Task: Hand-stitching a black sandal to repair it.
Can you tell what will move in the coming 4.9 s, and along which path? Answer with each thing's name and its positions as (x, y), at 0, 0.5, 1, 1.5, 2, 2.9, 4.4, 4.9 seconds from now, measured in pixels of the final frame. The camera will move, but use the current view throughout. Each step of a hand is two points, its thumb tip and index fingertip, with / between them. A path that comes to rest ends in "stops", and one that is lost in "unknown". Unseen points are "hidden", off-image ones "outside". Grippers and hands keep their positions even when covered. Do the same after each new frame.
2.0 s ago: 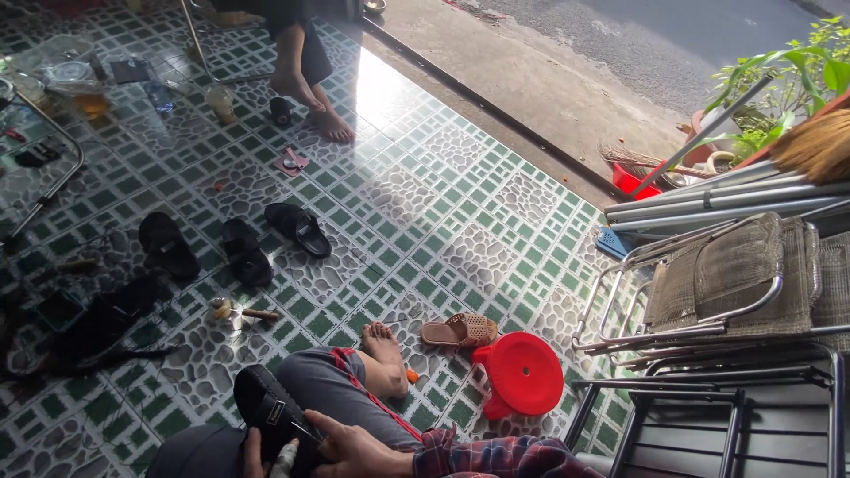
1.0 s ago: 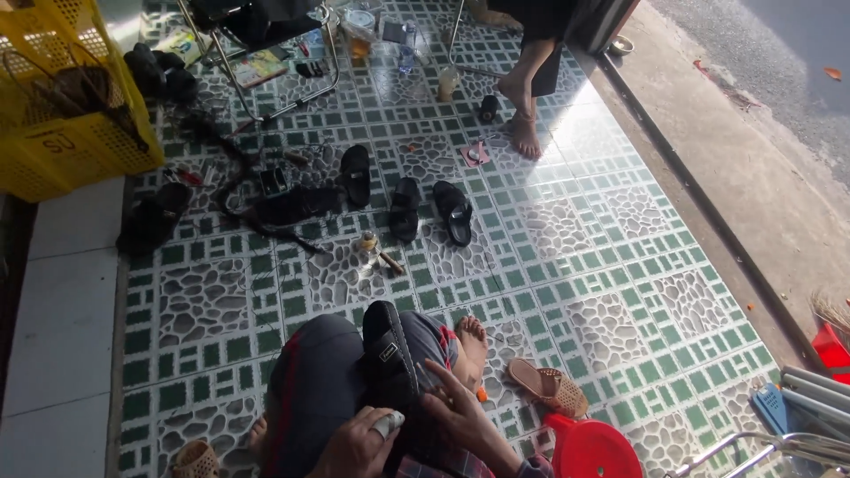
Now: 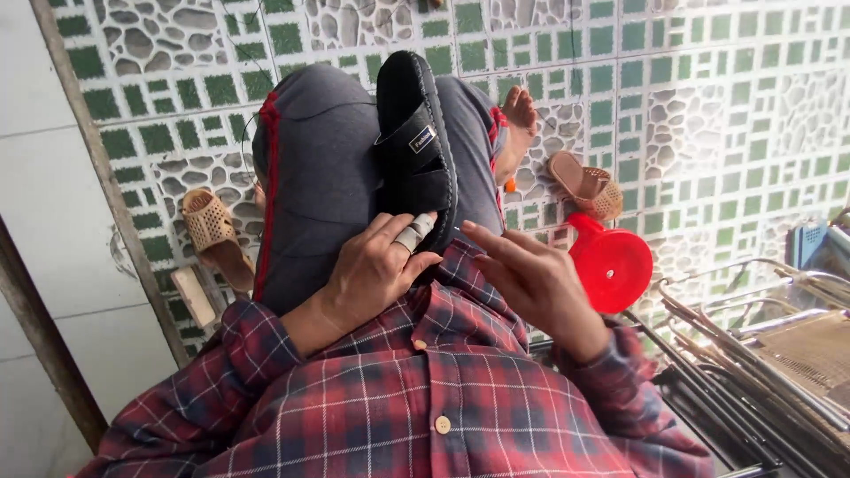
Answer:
stitching awl: (475, 248) (461, 241) (461, 241) hidden hidden hidden (501, 280) (511, 258)
thin black thread: (325, 212) (321, 114) (322, 113) (318, 117) (309, 132) (303, 126) (317, 129) (315, 151)
left hand: (444, 254)/(426, 222) (440, 253)/(428, 217) (441, 251)/(427, 225) (435, 259)/(419, 242) (436, 260)/(419, 244) (420, 249)/(411, 259) (442, 245)/(432, 245) (423, 253)/(419, 250)
right hand: (480, 261)/(466, 228) (465, 258)/(449, 222) (470, 257)/(453, 224) (479, 260)/(445, 228) (470, 259)/(448, 235) (463, 256)/(446, 233) (518, 297)/(494, 269) (480, 260)/(481, 245)

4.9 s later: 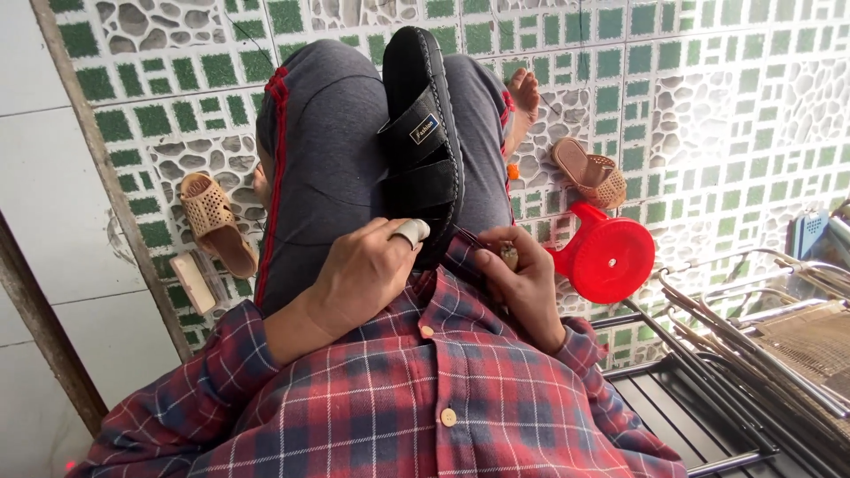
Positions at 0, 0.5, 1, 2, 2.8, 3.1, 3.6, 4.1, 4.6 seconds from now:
black slide sandal with label: (422, 143) (421, 139) (424, 144) (421, 156) (420, 165) (421, 152) (418, 150) (418, 145) (419, 143)
stitching awl: (507, 255) (477, 265) (454, 245) (493, 250) (491, 245) (532, 252) (495, 241) (459, 230) (456, 232)
thin black thread: (319, 133) (337, 157) (344, 168) (441, 233) (455, 246) (460, 251) (399, 207) (344, 178) (343, 179)
left hand: (421, 243)/(416, 240) (450, 246)/(434, 254) (432, 227)/(427, 240) (418, 241)/(418, 246) (499, 122)/(485, 142) (444, 241)/(445, 240) (324, 169)/(306, 190) (440, 253)/(421, 228) (416, 248)/(417, 235)
right hand: (477, 255)/(479, 240) (437, 271)/(445, 263) (470, 257)/(454, 240) (451, 251)/(457, 251) (464, 250)/(463, 252) (508, 249)/(493, 238) (477, 255)/(468, 218) (472, 249)/(458, 217) (478, 251)/(458, 220)

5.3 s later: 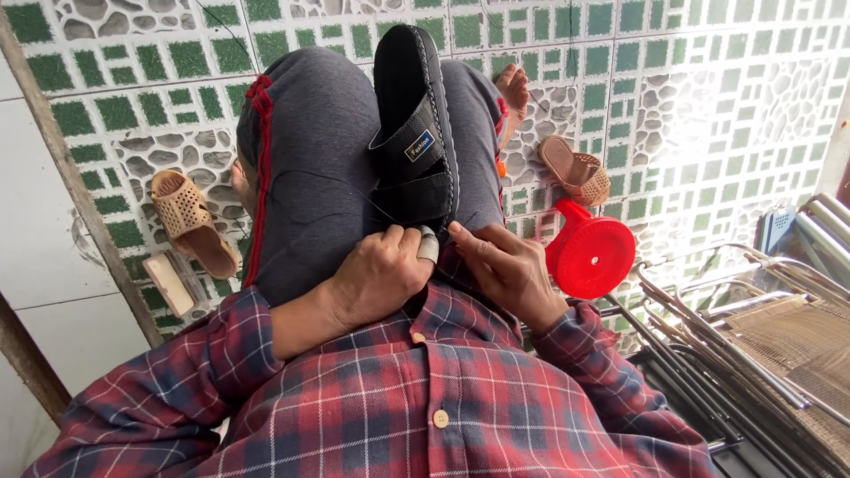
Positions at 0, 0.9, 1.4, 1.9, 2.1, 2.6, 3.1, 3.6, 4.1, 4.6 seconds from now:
black slide sandal with label: (414, 143) (420, 152) (415, 151) (420, 151) (415, 150) (416, 150) (416, 152) (410, 158) stops
stitching awl: hidden (441, 228) (440, 231) (438, 229) (437, 229) (435, 230) (437, 235) (497, 263) (521, 265) (515, 263)
thin black thread: (339, 183) (335, 173) (318, 180) (319, 189) (314, 200) (311, 200) (314, 198) (319, 211) stops
left hand: (415, 244)/(423, 234) (120, 172)/(96, 114) (415, 236)/(412, 242) (396, 249)/(381, 256) (406, 282)/(401, 281) (414, 232)/(401, 248) (423, 243)/(419, 239) (424, 239)/(427, 230) (425, 250)/(427, 232) (427, 243)/(427, 224)
right hand: (466, 247)/(448, 227) (461, 245)/(448, 223) (462, 242)/(446, 229) (464, 245)/(449, 229) (464, 245)/(447, 229) (468, 246)/(446, 231) (470, 256)/(444, 234) (519, 284)/(500, 260) (507, 273)/(503, 258) (502, 266)/(500, 254)

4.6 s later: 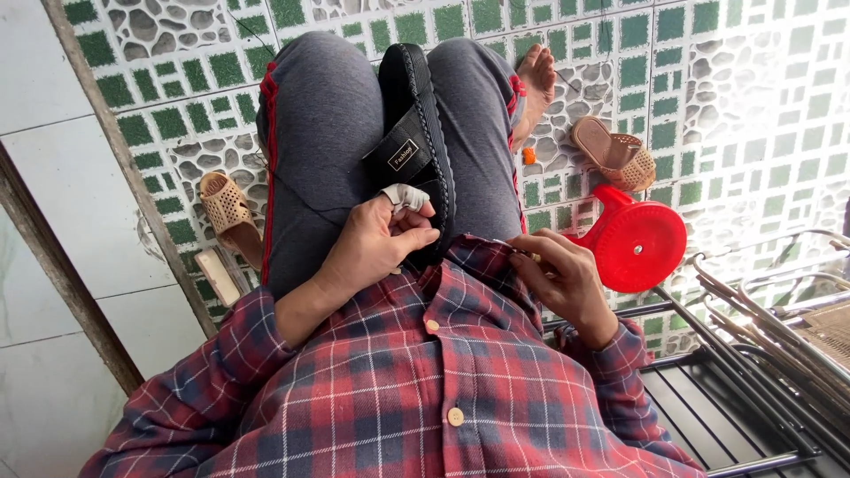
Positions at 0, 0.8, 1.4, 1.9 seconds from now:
stitching awl: (523, 254) (473, 277) (804, 276) (486, 233)
thin black thread: (319, 210) (323, 209) (336, 198) (351, 228)
left hand: (431, 235)/(431, 216) (414, 251)/(394, 271) (468, 270)/(473, 262) (108, 212)/(91, 191)
right hand: (509, 258)/(507, 245) (488, 293)/(464, 291) (844, 269)/outside (468, 239)/(460, 205)

